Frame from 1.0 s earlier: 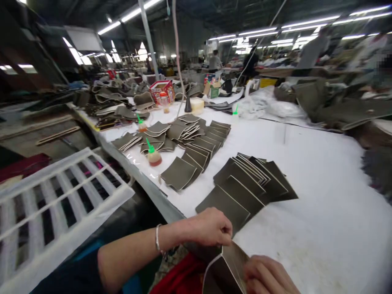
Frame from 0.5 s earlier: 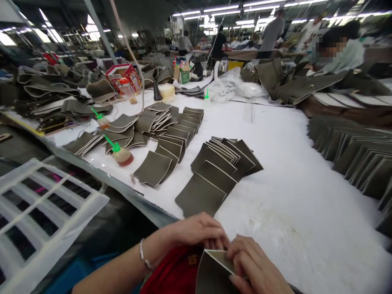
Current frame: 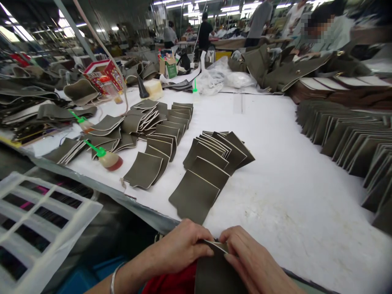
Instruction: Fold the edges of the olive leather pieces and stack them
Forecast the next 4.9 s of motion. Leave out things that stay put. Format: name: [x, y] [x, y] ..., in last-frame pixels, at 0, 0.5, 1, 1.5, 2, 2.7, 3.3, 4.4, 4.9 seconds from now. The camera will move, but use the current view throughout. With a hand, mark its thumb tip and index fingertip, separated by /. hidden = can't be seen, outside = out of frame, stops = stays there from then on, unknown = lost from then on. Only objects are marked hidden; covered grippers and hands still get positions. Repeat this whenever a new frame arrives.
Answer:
olive leather piece: [216, 271] [217, 272] [225, 278] [231, 277] [230, 277] [233, 276] [231, 278] [235, 280] [237, 280]
left hand: [212, 255]/[209, 262] [214, 254]/[204, 262] [224, 255]/[217, 270] [223, 257]/[221, 270] [223, 254]/[220, 270] [222, 254]/[221, 268] [223, 255]/[219, 269] [226, 255]/[224, 269] [227, 254]/[224, 270]
right hand: [232, 249]/[227, 257] [231, 249]/[231, 264] [236, 259]/[237, 265] [239, 263]/[231, 248] [242, 260]/[240, 262] [252, 255]/[243, 255] [245, 257]/[243, 265] [252, 268]/[246, 266] [255, 264]/[246, 252]

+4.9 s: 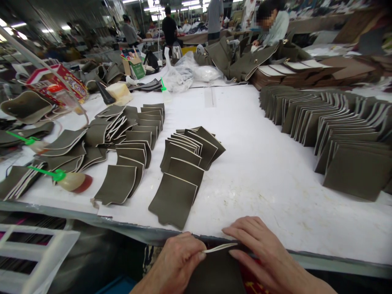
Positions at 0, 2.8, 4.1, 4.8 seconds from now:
olive leather piece: [218, 271] [276, 168] stops
olive leather piece: [172, 200] [173, 201] [203, 251] [205, 260]
left hand: [205, 250]/[205, 266] [167, 188]/[160, 175] [205, 228]/[200, 235] [203, 236]/[204, 243]
right hand: [231, 251]/[222, 242] [249, 178]/[248, 169] [215, 231]/[207, 231] [214, 235]/[213, 239]

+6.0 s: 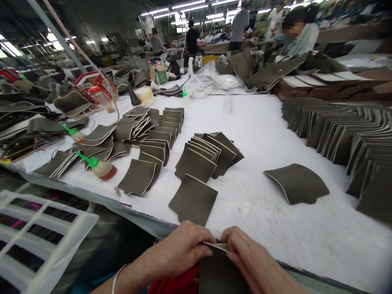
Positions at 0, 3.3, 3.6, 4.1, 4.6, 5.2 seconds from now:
olive leather piece: [220, 271] [301, 174] stops
olive leather piece: [194, 200] [198, 209] [216, 225] [221, 249] [216, 257] [214, 264]
left hand: [213, 253]/[220, 259] [190, 195]/[186, 190] [205, 210]/[203, 213] [212, 226]/[213, 233] [213, 229]/[209, 235] [211, 236]/[210, 239]
right hand: [231, 249]/[227, 258] [277, 185]/[276, 175] [235, 208]/[236, 209] [233, 233]/[237, 240] [220, 234]/[219, 235] [220, 234]/[217, 238]

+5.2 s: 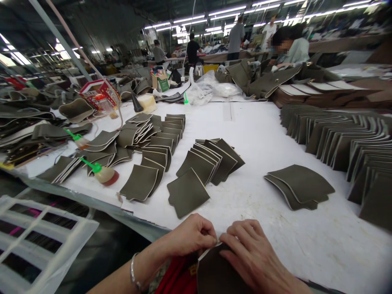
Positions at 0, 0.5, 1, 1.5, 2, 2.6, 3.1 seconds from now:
olive leather piece: [218, 273] [221, 273] [218, 262] [217, 280] [218, 282] [226, 289] [232, 289]
left hand: [214, 243]/[214, 246] [211, 242]/[213, 247] [207, 222]/[208, 227] [213, 259]/[214, 262] [209, 258]/[215, 269] [225, 266]/[221, 280] [223, 264]/[223, 276]
right hand: [223, 241]/[220, 245] [222, 242]/[222, 242] [223, 263]/[230, 273] [230, 256]/[226, 264] [231, 256]/[228, 272] [233, 263]/[232, 267] [237, 264]/[250, 281]

